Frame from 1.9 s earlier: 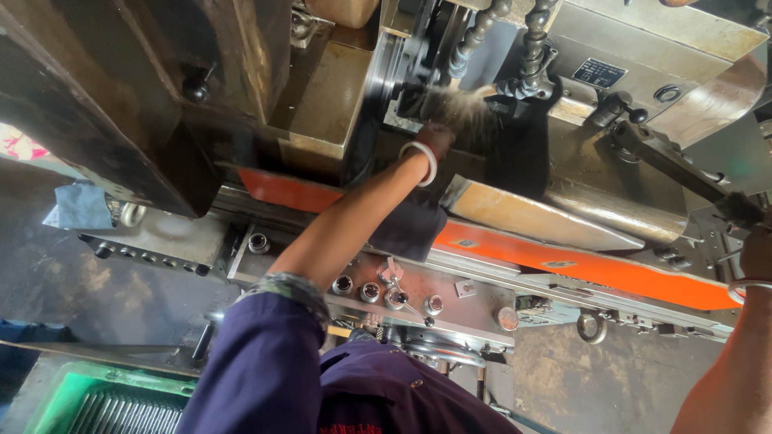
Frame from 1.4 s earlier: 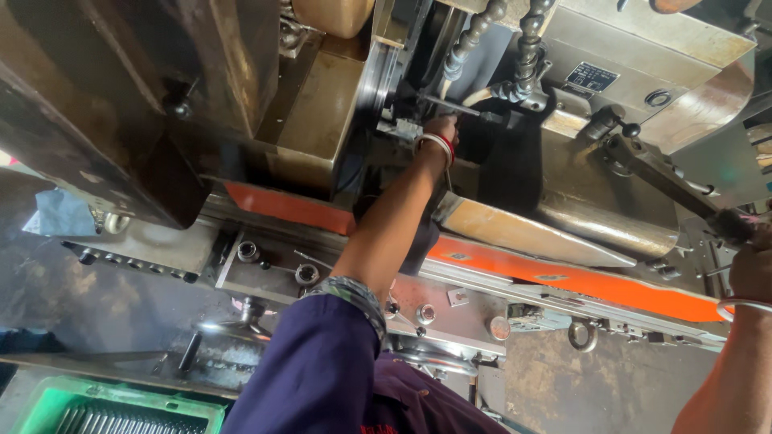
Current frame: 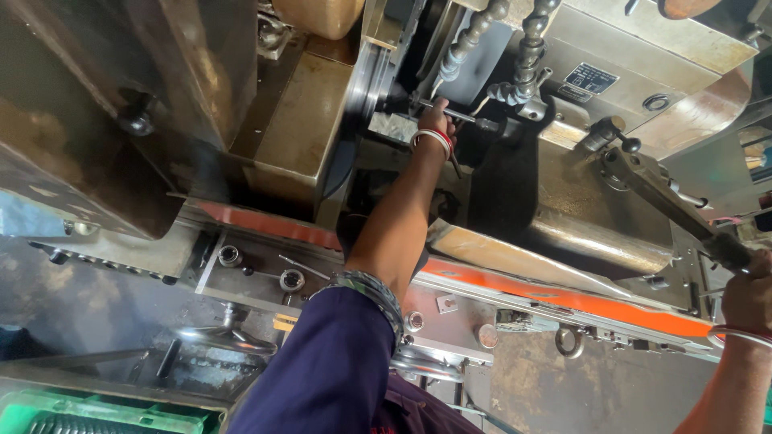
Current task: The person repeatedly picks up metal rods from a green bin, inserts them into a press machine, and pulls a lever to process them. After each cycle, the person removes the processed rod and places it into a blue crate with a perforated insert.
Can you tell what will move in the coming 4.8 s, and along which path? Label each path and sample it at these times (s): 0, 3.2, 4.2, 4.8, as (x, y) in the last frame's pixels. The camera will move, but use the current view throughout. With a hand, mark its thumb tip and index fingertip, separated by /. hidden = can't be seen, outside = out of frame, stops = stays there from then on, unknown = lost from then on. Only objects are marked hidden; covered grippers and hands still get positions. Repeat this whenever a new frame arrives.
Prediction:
steel rod: (457, 115) (432, 127) (73, 346) (20, 422)
steel rod: (454, 160) (449, 112) hidden hidden
small metal rod clamp: (408, 102) (394, 118) (57, 351) outside
left hand: (446, 83)/(449, 102) (418, 92)/(424, 89) (59, 325)/(72, 336) outside/(5, 427)

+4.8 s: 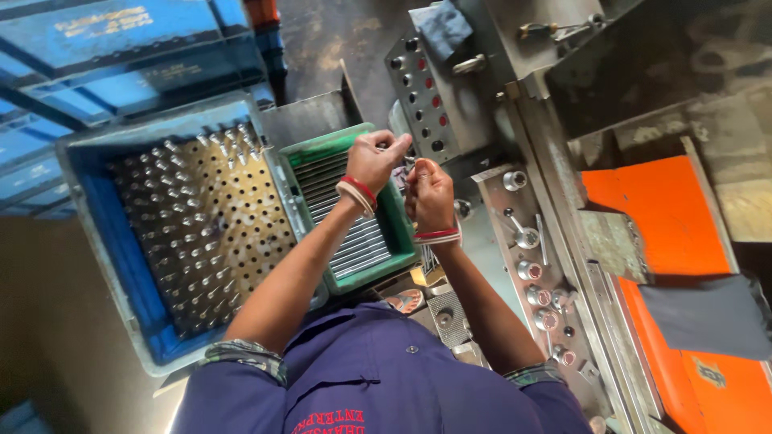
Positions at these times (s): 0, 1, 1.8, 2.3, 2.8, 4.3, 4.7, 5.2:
steel rod: (405, 159) (146, 198) hidden hidden hidden hidden hidden hidden
steel rod: hidden (312, 163) (349, 203) (313, 209) (367, 230) (373, 266) (365, 256) (268, 229)
small metal rod clamp: (386, 146) hidden hidden (280, 200) (344, 206) (365, 243) (378, 195) (256, 199)
left hand: (408, 138)/(400, 154) (140, 183)/(154, 201) (193, 118)/(191, 123) (283, 187)/(290, 204) (347, 192)/(352, 197) (391, 239)/(380, 257) (377, 192)/(380, 200) (258, 179)/(262, 180)
right hand: (421, 162)/(413, 182) (314, 162)/(313, 158) (345, 205)/(348, 201) (337, 219)/(338, 216) (387, 248)/(398, 254) (387, 283)/(395, 308) (431, 277)/(426, 306) (455, 402)/(448, 420)

